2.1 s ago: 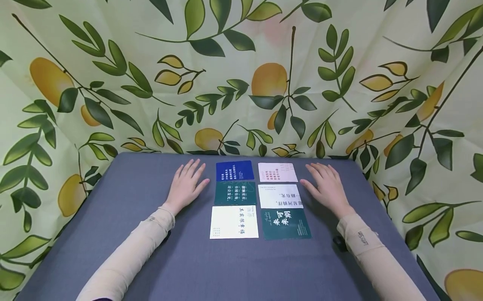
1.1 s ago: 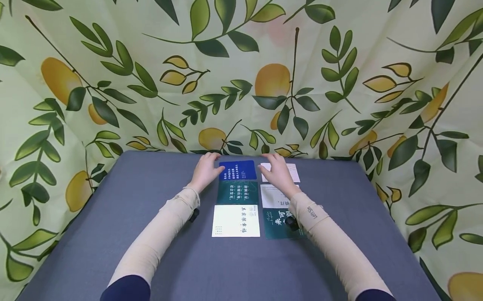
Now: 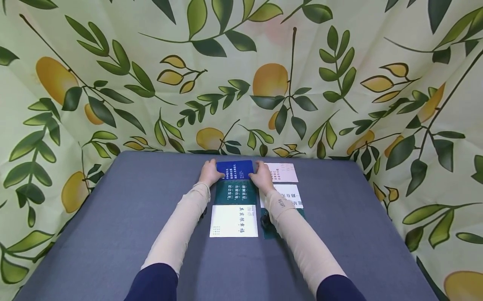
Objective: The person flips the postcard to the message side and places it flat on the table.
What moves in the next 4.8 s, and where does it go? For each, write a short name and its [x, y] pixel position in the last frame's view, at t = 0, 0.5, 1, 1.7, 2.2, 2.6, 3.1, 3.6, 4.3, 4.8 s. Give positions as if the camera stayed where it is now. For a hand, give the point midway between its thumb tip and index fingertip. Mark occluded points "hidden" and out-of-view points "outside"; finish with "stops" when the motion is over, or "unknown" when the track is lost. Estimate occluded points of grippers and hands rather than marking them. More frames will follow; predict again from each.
blue postcard: [235, 171] [236, 169] [237, 169] [237, 163] [237, 160] [237, 159] [237, 161] [237, 166] [235, 171] [236, 171]
left hand: [221, 168] [221, 170] [219, 171] [220, 165] [219, 161] [217, 159] [220, 160] [222, 167] [222, 173] [222, 174]
right hand: [255, 168] [259, 170] [259, 173] [258, 165] [260, 156] [260, 156] [259, 160] [255, 169] [253, 174] [253, 175]

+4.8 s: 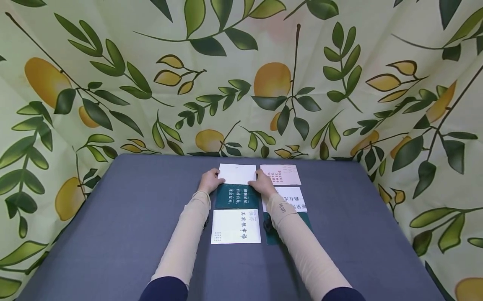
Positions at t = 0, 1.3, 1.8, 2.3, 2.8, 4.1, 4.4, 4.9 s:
left hand: [223, 177] [224, 177] [223, 176] [227, 170] [258, 165] [260, 166] [260, 165] [263, 162]
right hand: [255, 177] [255, 177] [256, 177] [257, 170] [283, 164] [306, 176] [305, 178] [303, 174]

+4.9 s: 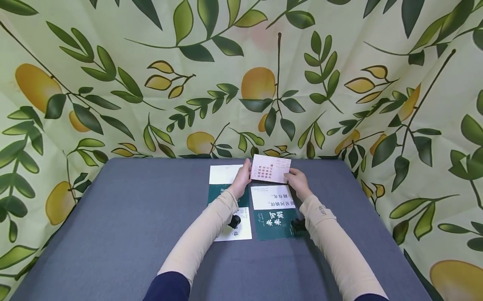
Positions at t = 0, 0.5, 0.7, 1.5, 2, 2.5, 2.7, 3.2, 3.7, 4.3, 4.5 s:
left hand: [252, 162] [253, 162] [253, 162] [253, 170] [253, 175] stops
right hand: [291, 172] [289, 166] [290, 163] [287, 168] [285, 173] [285, 176] stops

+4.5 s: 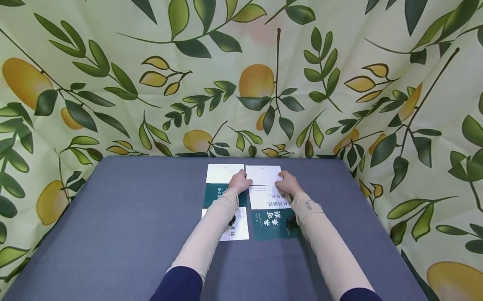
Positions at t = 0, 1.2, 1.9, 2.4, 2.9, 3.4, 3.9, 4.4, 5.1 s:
dark green postcard with three lines of text: [218, 194] [218, 194] [223, 197] [223, 197] [220, 197] [219, 191] [219, 186] [221, 180] [225, 179]
left hand: [252, 178] [225, 175] [213, 189] [210, 193] [208, 191] [206, 189] [204, 183] [207, 179] [208, 180]
right hand: [281, 179] [250, 173] [240, 188] [239, 191] [240, 189] [241, 187] [244, 182] stops

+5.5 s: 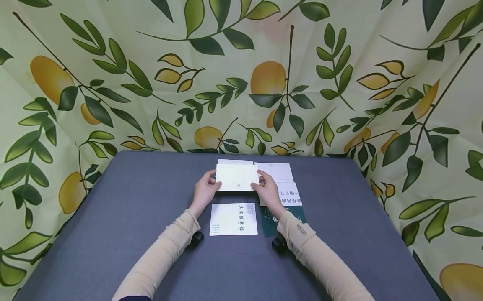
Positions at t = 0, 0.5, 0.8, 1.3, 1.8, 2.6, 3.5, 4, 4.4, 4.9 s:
dark green postcard with three lines of text: [237, 177] [234, 187] stops
left hand: [219, 177] [218, 186] [217, 188] [218, 189] [217, 188] [215, 183] [263, 186] [264, 187] [261, 185] [261, 183]
right hand: [257, 178] [253, 185] [252, 188] [252, 190] [250, 190] [252, 189] [291, 179] [304, 187] stops

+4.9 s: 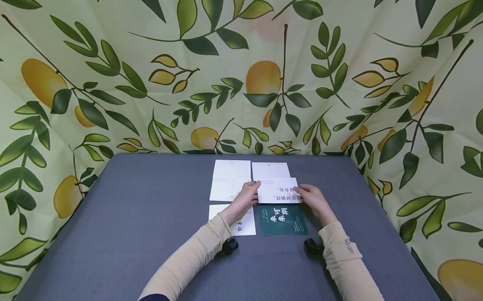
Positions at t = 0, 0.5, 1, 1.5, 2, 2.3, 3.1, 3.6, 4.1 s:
white postcard with black text: [279, 191] [276, 184] [277, 182] [275, 178] [276, 180] [275, 183] [278, 191] stops
left hand: [258, 183] [258, 180] [259, 179] [258, 178] [261, 187] [261, 188] [264, 196] stops
right hand: [302, 188] [300, 180] [302, 178] [299, 179] [300, 182] [297, 186] [299, 193] [299, 196] [297, 198]

